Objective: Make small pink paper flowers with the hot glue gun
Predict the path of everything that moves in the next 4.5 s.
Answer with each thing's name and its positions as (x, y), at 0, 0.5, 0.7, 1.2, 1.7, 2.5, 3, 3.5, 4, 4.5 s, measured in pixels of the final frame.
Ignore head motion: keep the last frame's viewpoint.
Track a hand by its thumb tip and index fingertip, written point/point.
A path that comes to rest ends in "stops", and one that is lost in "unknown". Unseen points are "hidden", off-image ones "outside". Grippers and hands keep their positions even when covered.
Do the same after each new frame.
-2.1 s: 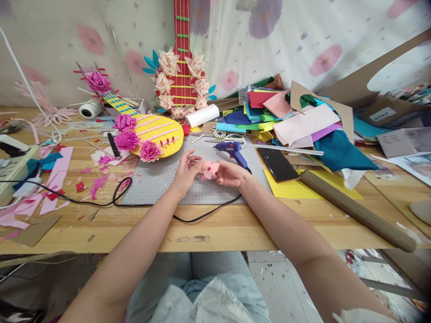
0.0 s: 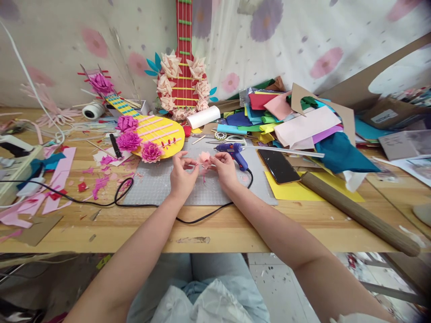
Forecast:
small pink paper flower: (204, 159) (196, 162) (195, 160) (191, 160) (197, 165) (195, 168) (195, 168) (196, 162) (194, 161) (191, 165)
left hand: (200, 165)/(189, 155) (198, 168)/(192, 160) (190, 159)/(177, 151) (182, 153)/(171, 150) (198, 165)/(184, 149) (188, 157)/(176, 152) (186, 157)/(175, 152) (160, 144)/(147, 139) (108, 144)/(100, 142) (186, 161)/(182, 158)
right hand: (210, 157)/(218, 155) (199, 157)/(203, 155) (200, 157)/(202, 155) (199, 157)/(200, 155) (196, 157)/(198, 150) (214, 167)/(214, 162) (201, 173)/(198, 161) (198, 159)/(200, 150) (197, 159)/(196, 149) (198, 157)/(196, 148)

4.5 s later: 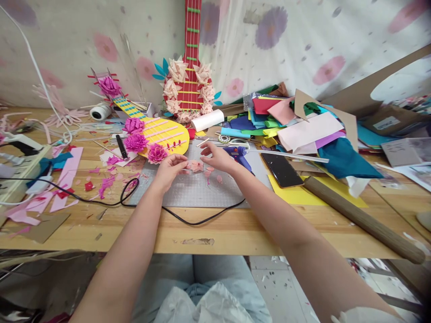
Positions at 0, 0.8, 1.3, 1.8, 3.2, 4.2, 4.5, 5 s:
blue hot glue gun: (237, 153) (237, 151) (224, 164) (224, 165) (225, 166) (239, 152) stops
small pink paper petal: (185, 161) (188, 162) (193, 164) (194, 163) (195, 164) (187, 160) stops
left hand: (191, 163)/(187, 159) (193, 167)/(186, 157) (196, 167)/(186, 158) (196, 165)/(186, 157) (197, 165)/(186, 157) (193, 162)/(186, 154) (189, 158)/(181, 153) (192, 161)/(186, 154)
right hand: (202, 159)/(200, 150) (230, 158)/(234, 160) (217, 171)/(217, 170) (217, 174)/(216, 173) (219, 174)/(219, 174) (208, 178)/(213, 164) (187, 173)/(197, 155) (208, 173)/(198, 157)

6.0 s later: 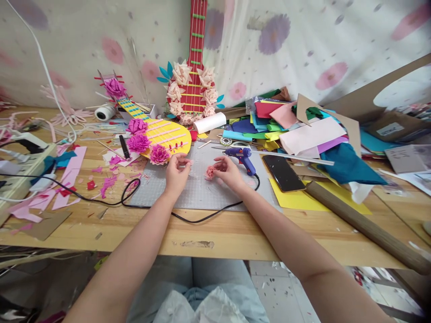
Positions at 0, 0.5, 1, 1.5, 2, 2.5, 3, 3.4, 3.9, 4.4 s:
small pink paper flower: (211, 172) (221, 172) (214, 171) (211, 171) (207, 171) (210, 174) stops
small pink paper petal: (191, 161) (196, 165) (196, 165) (204, 167) (203, 167) (205, 168) hidden hidden hidden hidden
left hand: (192, 162)/(186, 156) (196, 167)/(194, 158) (199, 166)/(193, 158) (205, 166)/(199, 163) (201, 165)/(200, 161) (203, 167)/(202, 162) (207, 172)/(210, 168) (206, 171)/(211, 167) (205, 178)/(212, 166) (201, 164)/(193, 160)
right hand: (212, 172)/(214, 162) (222, 173)/(219, 161) (214, 173)/(218, 157) (216, 173)/(211, 160) (213, 166)/(210, 160) (214, 170)/(214, 165) stops

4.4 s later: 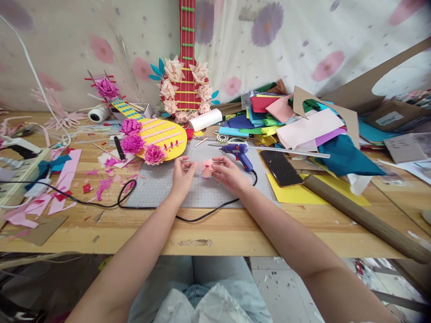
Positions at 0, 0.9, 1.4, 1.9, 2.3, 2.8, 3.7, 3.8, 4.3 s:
small pink paper flower: (207, 169) (205, 172) (206, 171) (205, 170) (203, 169) (203, 168) (196, 160) (196, 159) (201, 156)
left hand: (197, 163)/(189, 158) (205, 166)/(196, 160) (204, 164)/(197, 159) (203, 167)/(197, 161) (201, 165)/(194, 161) (199, 164)/(194, 160) (193, 161)/(187, 158) (193, 160)/(187, 157) (188, 156)/(181, 154)
right hand: (212, 166)/(215, 160) (210, 168)/(212, 162) (211, 167)/(213, 161) (210, 167)/(213, 161) (211, 170)/(214, 159) (211, 172)/(216, 159) (193, 165)/(200, 149) (193, 159)/(197, 147) (198, 155)/(197, 146)

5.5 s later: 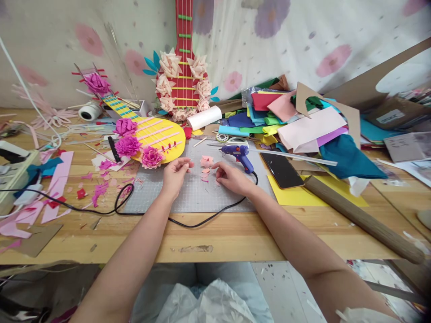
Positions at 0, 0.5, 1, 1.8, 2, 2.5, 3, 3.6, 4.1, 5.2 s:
small pink paper petal: hidden hidden hidden hidden hidden (202, 167) (201, 166) (211, 169) (211, 168) (197, 166)
left hand: (190, 164)/(190, 160) (194, 164)/(189, 162) (214, 180)/(213, 178) (212, 179)/(213, 178) (208, 182)/(211, 183) (203, 167)/(203, 170) (202, 167)/(200, 167) (214, 173)/(205, 166) (216, 171)/(209, 169) (202, 166)/(196, 165)
right hand: (220, 180)/(211, 171) (219, 180)/(212, 170) (221, 175)/(216, 165) (219, 178)/(217, 169) (220, 179)/(214, 170) (220, 178)/(212, 168) (220, 180)/(212, 170) (212, 171)/(217, 160) (213, 168)/(220, 159) (233, 156)/(237, 159)

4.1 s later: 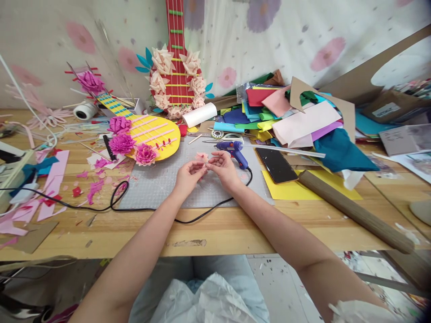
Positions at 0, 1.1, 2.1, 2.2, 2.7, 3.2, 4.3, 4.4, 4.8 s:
blue hot glue gun: (232, 148) (236, 144) (220, 160) (220, 160) (220, 159) (221, 161) (233, 149) stops
small pink paper petal: (205, 164) (192, 163) (193, 163) (193, 164) (193, 163) (193, 162) (179, 156) stops
left hand: (210, 167)/(204, 165) (196, 162)/(190, 162) (197, 162)/(191, 164) (197, 163)/(191, 164) (197, 164)/(192, 165) (197, 162)/(191, 164) (182, 154)/(176, 157) stops
right hand: (207, 165)/(214, 155) (227, 152)/(232, 155) (214, 168)/(214, 165) (214, 168)/(214, 164) (214, 168)/(214, 164) (216, 168)/(216, 165) (206, 158)/(204, 150) (202, 158)/(200, 148) (199, 156)/(200, 145)

